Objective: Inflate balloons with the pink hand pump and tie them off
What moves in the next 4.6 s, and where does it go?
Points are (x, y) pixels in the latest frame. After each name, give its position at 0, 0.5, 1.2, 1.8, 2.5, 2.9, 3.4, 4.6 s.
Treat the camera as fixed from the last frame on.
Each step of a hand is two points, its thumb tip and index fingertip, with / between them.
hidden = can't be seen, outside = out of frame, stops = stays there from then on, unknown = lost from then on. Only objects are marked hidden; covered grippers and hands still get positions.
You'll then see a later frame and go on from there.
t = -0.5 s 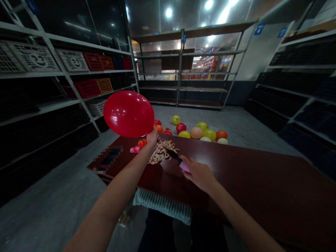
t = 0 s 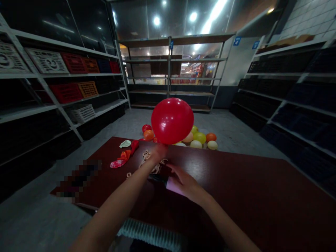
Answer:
plain red balloon: (172, 121) (189, 133) (186, 133) (181, 125) (193, 127) (189, 126) (187, 126) (184, 126)
pink hand pump: (175, 185) (184, 177) stops
beige tying string: hidden hidden hidden hidden hidden hidden (168, 142) (177, 137)
left hand: (166, 149)/(165, 147) (176, 156)/(177, 157) (184, 155)/(180, 155) (183, 142)/(179, 141) (159, 139)/(158, 141) (161, 155)/(160, 153) (169, 140)/(167, 141) (177, 131)/(180, 129)
right hand: (173, 179)/(166, 165) (181, 155)/(175, 146) (184, 152)/(182, 154) (180, 141)/(179, 142) (186, 136)/(186, 137) (183, 134)/(183, 136) (182, 133)/(182, 136) (179, 135)/(177, 138)

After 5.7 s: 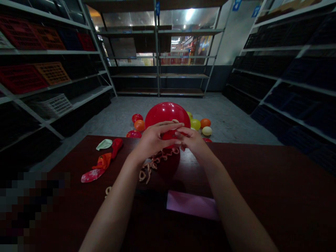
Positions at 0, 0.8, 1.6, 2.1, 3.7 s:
plain red balloon: (167, 119) (164, 123) (170, 130) (168, 129) (173, 123)
beige tying string: (175, 123) (176, 125) (179, 126) (173, 125) (173, 132)
left hand: (180, 143)/(187, 126) (175, 131)/(182, 127) (174, 127)/(176, 125) (170, 123)/(169, 120) (170, 120)/(168, 120)

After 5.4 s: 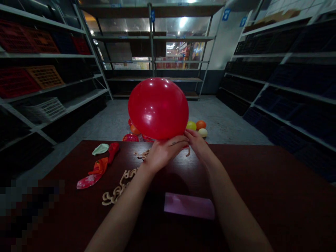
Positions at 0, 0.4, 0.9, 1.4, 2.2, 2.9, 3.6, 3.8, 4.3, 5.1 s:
plain red balloon: (159, 109) (170, 115) (173, 108) (176, 118) (169, 125) (165, 127) (168, 118) (168, 116) (169, 118) (170, 112)
beige tying string: (188, 148) (184, 145) (186, 143) (184, 143) (176, 139) (169, 131) (170, 126) (170, 128) (172, 132) (174, 130)
left hand: (182, 146)/(189, 143) (175, 137)/(177, 137) (174, 141)/(177, 136) (174, 139)/(174, 138) (178, 132)/(176, 133) (162, 118)/(173, 128) (174, 132)/(177, 126) (174, 132)/(176, 129) (171, 129)/(172, 133) (175, 135)/(178, 124)

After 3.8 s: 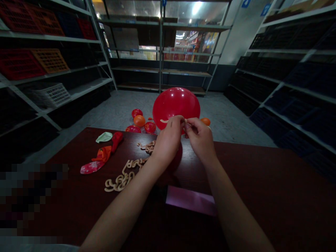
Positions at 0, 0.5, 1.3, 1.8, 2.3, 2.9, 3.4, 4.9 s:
plain red balloon: (176, 108) (178, 109) (180, 103) (182, 105) (191, 102) (186, 108) (182, 106) hidden
pink hand pump: (186, 200) (186, 200) (186, 200) (186, 200) (186, 200) (186, 200) (186, 200) (174, 198)
beige tying string: (177, 120) (179, 125) (183, 123) (177, 123) (163, 121) (170, 124) (160, 124) hidden
left hand: (182, 125)/(184, 122) (178, 122)/(179, 126) (183, 129)/(187, 117) (175, 115)/(173, 118) (153, 105)/(159, 117) (164, 109)/(166, 117) (153, 109)/(155, 114) unknown
right hand: (185, 124)/(182, 125) (183, 125)/(180, 127) (186, 122)/(184, 124) (177, 125)/(176, 129) (171, 132)/(169, 135) (175, 129)/(175, 134) (169, 135)/(170, 139) (173, 198)/(176, 180)

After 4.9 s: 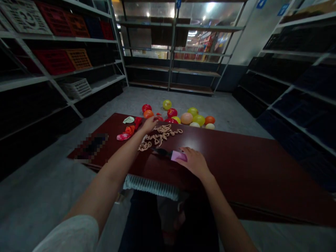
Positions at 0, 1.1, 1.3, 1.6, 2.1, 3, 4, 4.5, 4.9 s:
pink hand pump: (178, 157) (181, 156) (182, 155) (182, 156) (183, 154) (186, 154) (180, 164) stops
pink balloon with white print: (123, 137) (123, 128) (137, 131) (171, 138) (171, 141) (167, 136) (160, 128) (157, 132) (157, 134)
right hand: (177, 158)/(179, 149) (184, 146)/(176, 154) (184, 146)/(173, 151) (185, 146)/(175, 149) (186, 144)/(176, 145) (189, 144)/(175, 147) (180, 154)/(168, 158) stops

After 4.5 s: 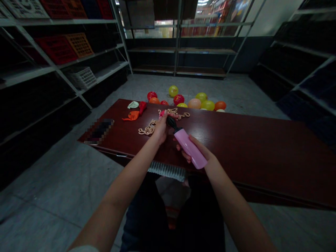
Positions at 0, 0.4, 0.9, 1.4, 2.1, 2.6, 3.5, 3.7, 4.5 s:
pink hand pump: (188, 146) (188, 146) (185, 148) (182, 149) (180, 129) (187, 128) (189, 127) (184, 126) (182, 126)
pink balloon with white print: (162, 114) (162, 116) (163, 115) (154, 114) (140, 114) (127, 99) (154, 107) (139, 106) (116, 93)
left hand: (167, 110)/(172, 115) (169, 113)/(175, 117) (168, 107)/(173, 109) (162, 99)/(167, 113) (147, 100)/(153, 107) (137, 89)/(144, 97) (164, 102)/(172, 112) (151, 99)/(161, 103) (129, 88)/(138, 98)
right hand: (187, 135)/(175, 140) (187, 136)/(176, 141) (184, 139)/(174, 143) (174, 142)/(174, 141) (182, 134)/(184, 124) (189, 132)/(190, 124) (190, 132)/(191, 123) (186, 133)/(190, 126) (186, 133)/(189, 128)

